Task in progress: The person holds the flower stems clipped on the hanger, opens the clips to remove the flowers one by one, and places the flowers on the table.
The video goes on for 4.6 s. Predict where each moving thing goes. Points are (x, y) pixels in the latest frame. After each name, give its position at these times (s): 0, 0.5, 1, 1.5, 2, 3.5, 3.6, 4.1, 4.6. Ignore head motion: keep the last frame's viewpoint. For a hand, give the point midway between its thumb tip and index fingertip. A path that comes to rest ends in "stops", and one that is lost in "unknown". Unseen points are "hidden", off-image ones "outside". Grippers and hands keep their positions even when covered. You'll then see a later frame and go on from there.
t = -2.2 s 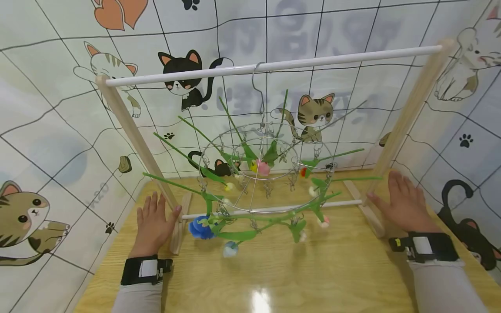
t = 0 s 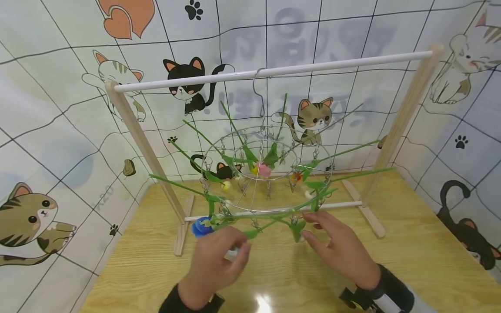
cream artificial tulip: (296, 226) (296, 226) (294, 227) (288, 227) (284, 228) (282, 233) stops
left hand: (251, 242) (298, 236) (304, 232) (299, 236) (296, 238) (288, 237) (288, 237) (289, 239) (290, 242)
right hand: (306, 225) (307, 224) (315, 223) (312, 225) (295, 226) (284, 223) (285, 224) (288, 226) (291, 219)

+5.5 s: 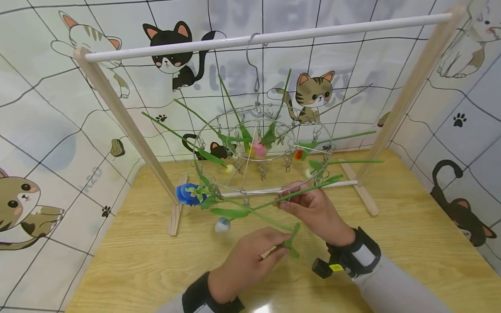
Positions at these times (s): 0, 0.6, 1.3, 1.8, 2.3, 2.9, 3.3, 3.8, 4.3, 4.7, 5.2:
cream artificial tulip: (290, 243) (270, 267) hidden (136, 198) (141, 209) (148, 213) (147, 214) (146, 223) stops
left hand: (294, 248) (284, 270) (180, 220) (145, 201) (144, 212) (149, 220) (149, 221) (158, 218) (211, 226) (237, 207) (256, 195)

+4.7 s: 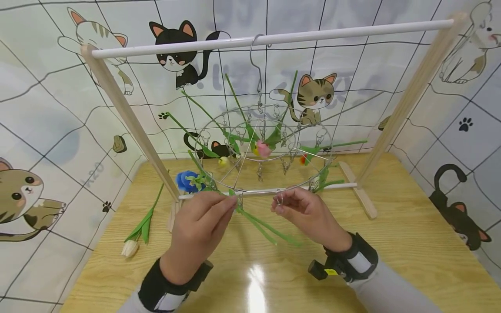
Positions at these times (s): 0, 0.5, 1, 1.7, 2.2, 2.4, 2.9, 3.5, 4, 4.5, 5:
pale pink artificial tulip: (319, 184) (319, 184) (319, 184) (319, 184) (319, 184) (319, 184) (319, 184) (319, 184) (319, 184) (285, 211) (283, 212)
left hand: (239, 203) (257, 192) (248, 192) (239, 186) (229, 182) (226, 180) (225, 182) (199, 222) (279, 223) (297, 218) (294, 219)
right hand: (280, 206) (281, 207) (284, 212) (341, 174) (329, 165) (325, 169) (323, 171) stops

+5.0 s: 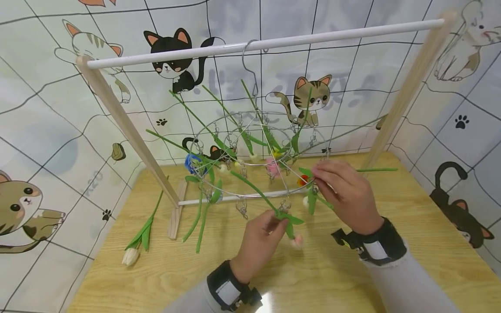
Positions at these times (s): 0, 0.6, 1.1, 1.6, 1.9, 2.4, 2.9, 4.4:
left hand: (293, 221) (292, 220) (295, 222) (294, 222) (294, 223) (295, 221) (294, 221) (286, 234)
right hand: (317, 175) (312, 208) (289, 211) (289, 209) (291, 210) (292, 209) (293, 210) (290, 203)

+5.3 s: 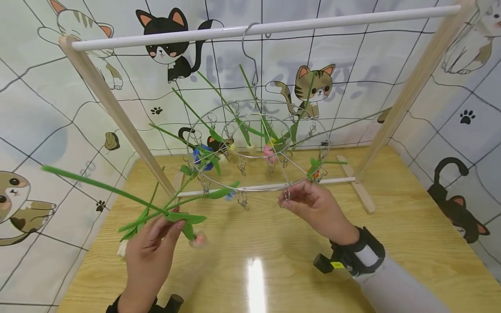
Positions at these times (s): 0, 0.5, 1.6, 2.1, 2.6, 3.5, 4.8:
pale pink artificial tulip: (168, 215) (118, 199) (150, 199) (157, 203) (160, 208) stops
left hand: (184, 219) (132, 202) (153, 203) (157, 209) (159, 212) (181, 212) (265, 191)

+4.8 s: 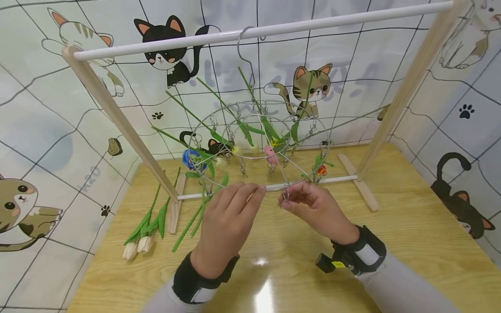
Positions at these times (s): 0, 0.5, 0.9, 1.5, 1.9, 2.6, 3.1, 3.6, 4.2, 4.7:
left hand: (263, 190) (255, 189) (244, 185) (230, 177) (218, 172) (226, 179) (232, 179) (225, 204) (283, 214) (281, 216)
right hand: (288, 201) (287, 203) (316, 211) (338, 163) (331, 158) (320, 168) (319, 167) (319, 171) (315, 174) (314, 175)

